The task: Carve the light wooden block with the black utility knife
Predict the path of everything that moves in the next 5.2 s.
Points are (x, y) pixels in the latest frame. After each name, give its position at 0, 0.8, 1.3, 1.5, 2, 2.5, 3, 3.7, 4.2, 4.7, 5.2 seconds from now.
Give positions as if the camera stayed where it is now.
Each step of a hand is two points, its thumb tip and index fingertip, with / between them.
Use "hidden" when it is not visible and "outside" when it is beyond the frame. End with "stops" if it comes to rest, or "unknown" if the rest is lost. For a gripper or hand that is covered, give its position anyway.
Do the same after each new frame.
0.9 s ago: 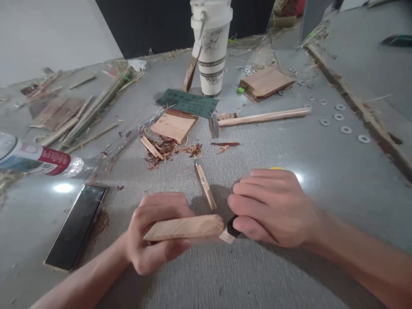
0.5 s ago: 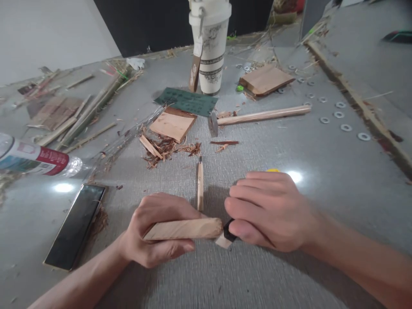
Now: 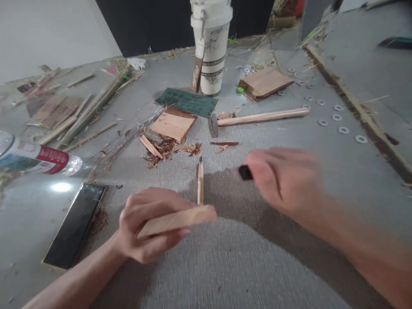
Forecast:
light wooden block: (178, 221) (180, 226) (178, 213) (177, 213) (179, 221) (178, 206) (180, 210) (189, 220) (177, 205) (181, 221) (181, 228)
black utility knife: (247, 173) (224, 219) (236, 181) (226, 205) (223, 212) (246, 158) (220, 201) (261, 123) (250, 173) (222, 216) (221, 216)
small wooden-handled carving chisel: (200, 183) (200, 183) (200, 183) (200, 183) (200, 183) (196, 167) (192, 161) stops
left hand: (190, 243)/(199, 226) (193, 235)/(200, 217) (190, 220)/(192, 213) (190, 220)/(192, 211) (191, 227)/(203, 212) (190, 219)/(192, 212) (189, 208)/(195, 200) (194, 222)/(200, 217) (165, 185)/(172, 172) (176, 195)/(182, 178) (180, 205)/(182, 189)
right hand: (251, 158)/(256, 180) (222, 203)/(234, 211) (242, 165)/(247, 188) (225, 190)/(236, 205) (222, 199)/(231, 210) (254, 140)/(262, 172) (220, 188)/(225, 203) (261, 116)/(274, 146) (228, 185)/(236, 179) (217, 251)/(225, 216) (218, 257)/(225, 220)

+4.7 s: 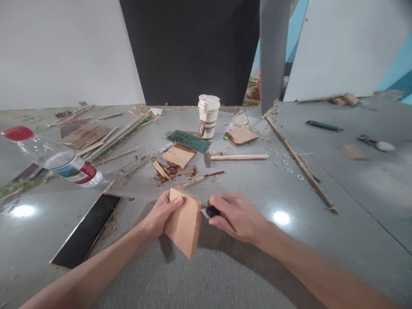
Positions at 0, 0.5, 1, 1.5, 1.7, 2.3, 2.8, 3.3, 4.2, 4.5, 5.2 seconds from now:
light wooden block: (184, 222) (185, 226) (186, 221) (183, 218) (184, 218) (181, 205) (185, 217) (189, 231) (208, 254) (200, 245) (186, 227)
black utility knife: (213, 211) (212, 212) (236, 174) (213, 205) (210, 208) (224, 181) (212, 206) (215, 194) (224, 171) (214, 199) (211, 213)
left hand: (185, 199)/(185, 194) (188, 205)/(185, 201) (184, 206)/(180, 203) (182, 199)/(178, 196) (184, 200)/(178, 197) (179, 198)/(173, 199) (182, 200)/(177, 201) (192, 226)/(185, 219) (205, 251)/(198, 234) unknown
right hand: (210, 223)/(214, 216) (210, 228)/(214, 220) (232, 177)/(236, 183) (214, 208)/(218, 213) (211, 211)/(215, 215) (225, 182)/(228, 189) (211, 211)/(217, 214) (220, 189)/(223, 194) (224, 179)/(228, 186) (215, 200)/(220, 203) (211, 219)/(215, 219)

